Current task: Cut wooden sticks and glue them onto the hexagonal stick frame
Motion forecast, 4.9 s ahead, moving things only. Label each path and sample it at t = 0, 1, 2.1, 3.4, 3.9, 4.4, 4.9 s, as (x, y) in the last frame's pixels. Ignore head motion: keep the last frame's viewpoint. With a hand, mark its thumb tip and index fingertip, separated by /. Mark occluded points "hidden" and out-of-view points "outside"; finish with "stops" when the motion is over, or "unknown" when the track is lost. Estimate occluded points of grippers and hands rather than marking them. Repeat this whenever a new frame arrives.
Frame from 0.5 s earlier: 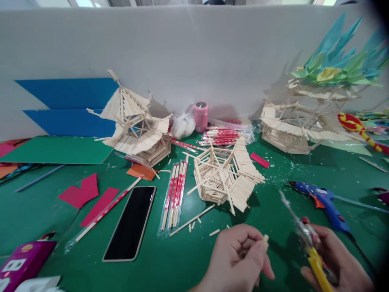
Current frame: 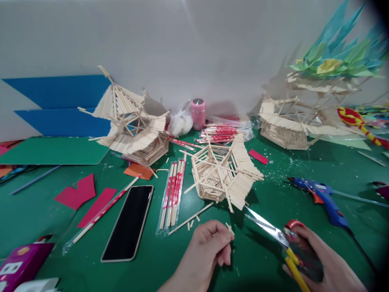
scissors with red and yellow handles: (287, 244) (294, 228) stops
short wooden stick piece: (231, 233) (180, 222) (237, 213) (236, 208) stops
left hand: (230, 229)/(229, 242) (181, 223)/(182, 228) (236, 216)/(236, 215) (236, 204)/(235, 215) stops
right hand: (286, 259)/(290, 232) (193, 225)/(191, 231) (247, 219)/(243, 215) (241, 212)/(238, 208) (244, 214)/(238, 213) (244, 214)/(239, 211) (246, 214)/(243, 207)

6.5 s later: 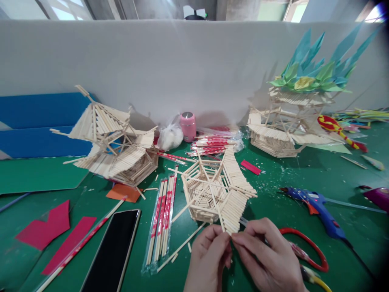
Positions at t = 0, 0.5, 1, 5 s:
short wooden stick piece: (230, 234) (231, 234) (232, 235) (228, 254)
left hand: (227, 230)/(229, 244) (230, 232)/(229, 243) (228, 232)/(226, 245) (229, 253)/(227, 264)
right hand: (240, 241)/(234, 237) (240, 241)/(234, 235) (266, 239)/(260, 231) unknown

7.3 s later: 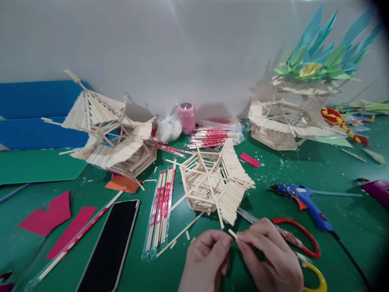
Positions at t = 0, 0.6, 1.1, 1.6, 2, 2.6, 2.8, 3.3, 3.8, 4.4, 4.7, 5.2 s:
short wooden stick piece: (233, 234) (231, 230) (233, 233) (225, 226) hidden hidden hidden hidden (230, 222) stops
left hand: (228, 236)/(229, 245) (220, 248)/(235, 241) (228, 236)/(232, 236) (221, 246)/(223, 235) (229, 241)/(227, 233) (234, 236)/(229, 233) (235, 236)/(231, 234) (210, 226)/(218, 225) (216, 233)/(229, 222) (217, 236)/(227, 224) stops
right hand: (244, 242)/(238, 239) (241, 236)/(237, 236) (244, 241)/(239, 243) (245, 229)/(240, 231) (241, 223)/(234, 225) (239, 221)/(234, 223) (239, 222)/(234, 224) (241, 226)/(234, 226) (232, 228)/(234, 227) (231, 228)/(233, 225) stops

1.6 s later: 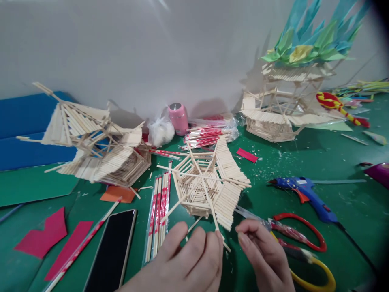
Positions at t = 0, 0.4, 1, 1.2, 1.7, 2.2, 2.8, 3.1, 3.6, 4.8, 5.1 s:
left hand: (215, 260)/(219, 244) (222, 254)/(223, 241) (227, 248)/(225, 241) (230, 246)/(227, 242) (204, 237)/(212, 234) (211, 243)/(224, 229) (212, 245)/(223, 232) (212, 244)/(222, 232) (212, 243)/(222, 231) (209, 244)/(217, 234) (210, 245)/(219, 233)
right hand: (243, 234)/(238, 236) (237, 228)/(231, 230) (236, 226)/(231, 228) (235, 227)/(231, 229) (237, 233)/(231, 232) (228, 236)/(231, 233) (227, 235)/(230, 230) (226, 235)/(229, 230) (226, 237)/(229, 230) (223, 235)/(227, 227) (222, 233)/(224, 227)

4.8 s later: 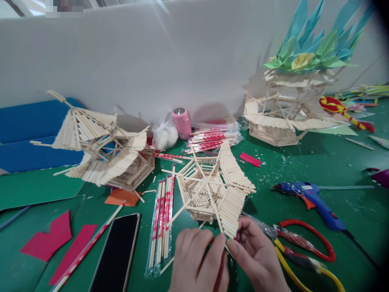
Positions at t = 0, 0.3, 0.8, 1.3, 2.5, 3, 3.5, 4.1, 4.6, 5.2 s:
left hand: (215, 250)/(224, 240) (217, 251)/(225, 239) (217, 249)/(227, 240) (214, 248)/(226, 239) (223, 242)/(225, 240) stops
right hand: (229, 241)/(233, 233) (228, 238)/(229, 232) (232, 239)/(227, 235) (235, 247)/(226, 233) (248, 248)/(246, 248) (237, 244)/(232, 244) (235, 243)/(231, 245) (236, 243)/(232, 244) (235, 238)/(232, 243) (234, 237)/(232, 244)

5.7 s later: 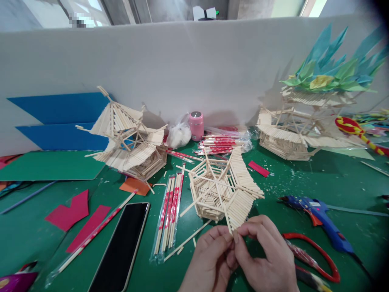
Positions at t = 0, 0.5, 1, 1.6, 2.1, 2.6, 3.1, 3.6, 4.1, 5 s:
left hand: (235, 234)/(233, 241) (233, 234)/(233, 239) (233, 232)/(235, 233) (234, 233)/(233, 242) (233, 232)/(233, 242) (242, 263)/(241, 263) outside/(243, 290) outside outside/(245, 274) (195, 232)/(196, 236)
right hand: (241, 233)/(240, 239) (242, 233)/(240, 238) (241, 235)/(241, 231) (255, 242)/(256, 232) (279, 231)/(281, 212) (293, 233)/(289, 208) (280, 241)/(276, 216) (261, 261)/(253, 235) (261, 257)/(242, 235) (254, 278)/(247, 256)

